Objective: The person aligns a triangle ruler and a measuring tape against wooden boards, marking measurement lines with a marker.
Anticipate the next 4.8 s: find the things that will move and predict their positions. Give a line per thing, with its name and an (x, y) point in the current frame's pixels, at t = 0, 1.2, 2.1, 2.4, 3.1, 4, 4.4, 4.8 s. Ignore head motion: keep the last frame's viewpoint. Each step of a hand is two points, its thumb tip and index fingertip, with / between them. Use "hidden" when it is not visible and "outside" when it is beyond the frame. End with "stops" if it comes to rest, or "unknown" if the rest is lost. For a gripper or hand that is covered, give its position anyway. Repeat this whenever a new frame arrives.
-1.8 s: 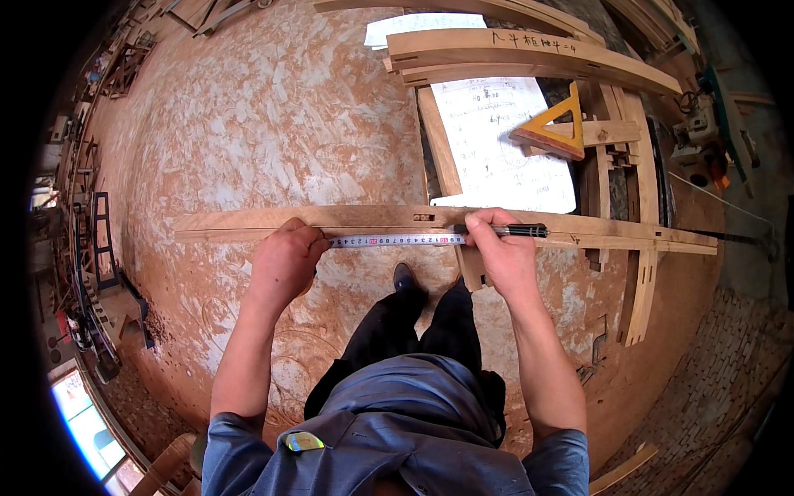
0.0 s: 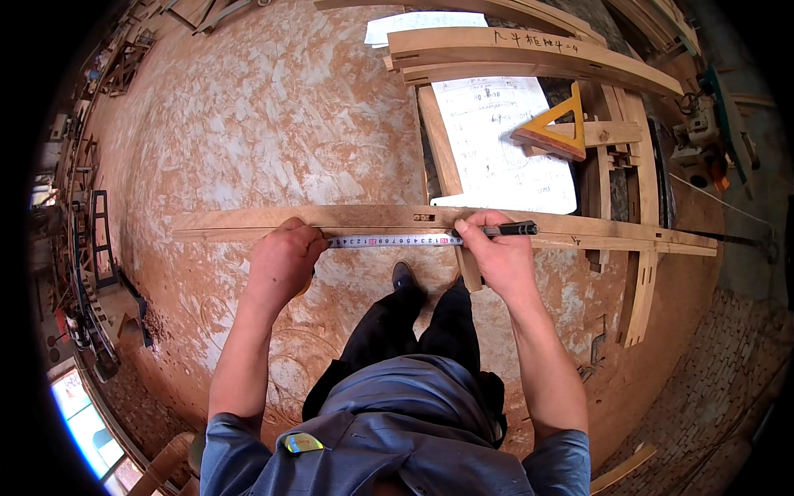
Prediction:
black marker pen: (496, 229) (495, 230) (483, 233) (477, 234) (471, 231) (463, 231) stops
right hand: (456, 224)/(462, 231) (457, 225)/(462, 233) (454, 230)/(456, 231) (454, 230)/(452, 229) (447, 226)/(444, 225) (432, 228)/(436, 228) stops

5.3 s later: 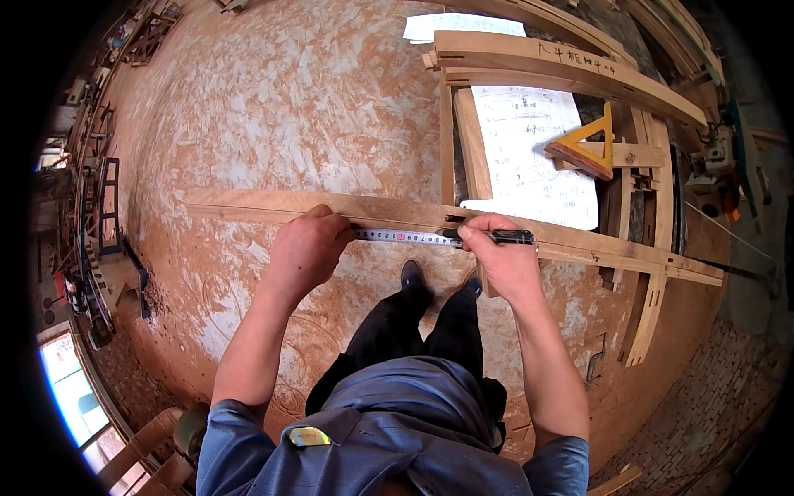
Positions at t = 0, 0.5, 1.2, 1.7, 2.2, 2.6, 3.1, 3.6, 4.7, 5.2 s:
yellow tape measure: (395, 236) (395, 236) (341, 272) (504, 154) (510, 137) stops
black marker pen: (490, 236) (490, 236) (630, 310) (596, 358) (609, 346) (619, 337) (568, 271) (518, 319) (505, 335) (501, 342)
yellow triangle ruler: (588, 148) (588, 148) (588, 148) (588, 148) (595, 142) (585, 148) (392, 209) (406, 197) (416, 196) (416, 196)
left hand: (351, 235)/(347, 230) (349, 234)/(346, 230) (374, 230)/(374, 230) (522, 126)/(510, 111) (574, 173)/(574, 157) (546, 195)/(551, 179) (369, 262)/(368, 250) (384, 258)/(396, 201) (394, 256)/(405, 196) (394, 256)/(405, 196)
right hand: (460, 230)/(464, 230) (462, 232)/(464, 232) (634, 305)/(630, 295) (596, 349)/(591, 347) (611, 340)/(605, 338) (617, 333)/(615, 326) (543, 283)/(562, 255) (488, 321)/(507, 300) (484, 332)/(493, 314) (476, 325)/(490, 309)

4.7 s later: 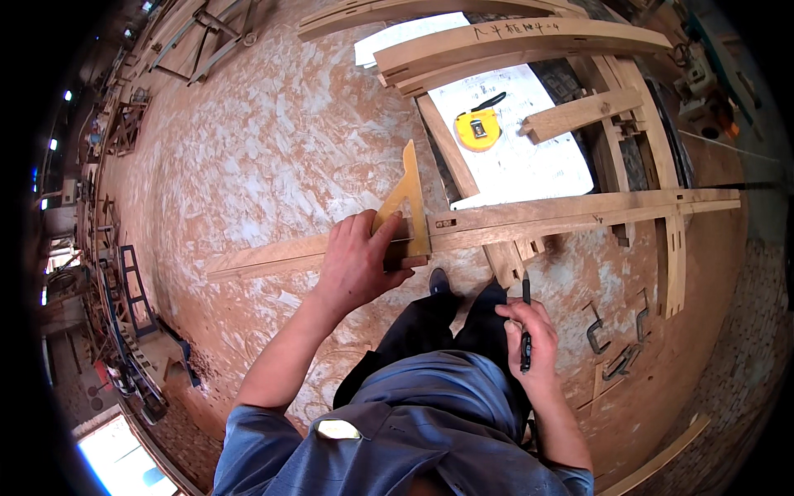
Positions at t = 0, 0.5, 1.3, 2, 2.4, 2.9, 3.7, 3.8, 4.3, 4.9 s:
black marker pen: (526, 321) (521, 329) (468, 278) (466, 265) (467, 264) (460, 249) (463, 276) (467, 280) (532, 303) (536, 317)
right hand: (506, 322)/(508, 303) (494, 318)/(502, 300) (450, 279)/(457, 263) (445, 267)/(453, 249) (445, 264)/(453, 246) (442, 252)/(450, 234) (443, 276)/(450, 259) (448, 279)/(455, 262) (513, 298)/(519, 289) (515, 310)/(520, 301)

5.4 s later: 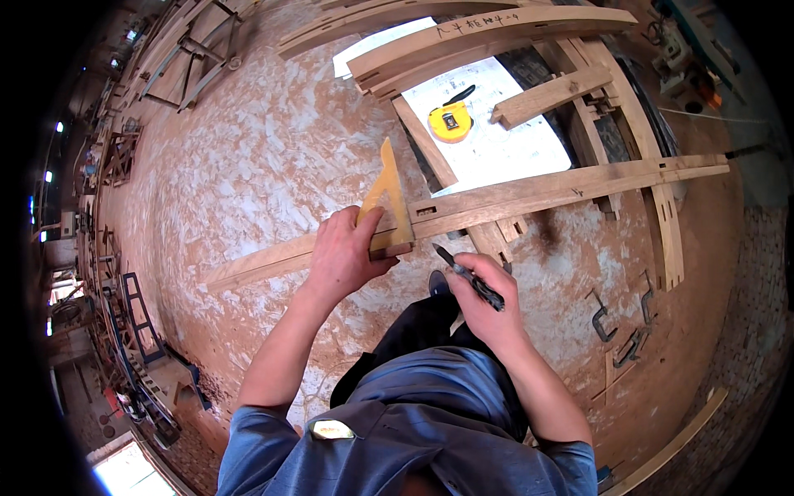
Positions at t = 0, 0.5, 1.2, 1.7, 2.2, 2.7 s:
black marker pen: (469, 277) (451, 257) (479, 282) (505, 283) (502, 269) (494, 259)
yellow triangle ruler: (387, 205) (389, 205) (388, 205) (414, 200) (421, 199) (421, 199)
left hand: (388, 262)/(379, 210) (387, 260)/(380, 210) (390, 261)/(380, 210) (412, 255)/(405, 202) stops
right hand: (450, 278)/(458, 261) (431, 259)/(437, 241) (459, 283)/(466, 268) (487, 279)/(492, 267) (485, 267)/(491, 254) (476, 259)/(482, 244)

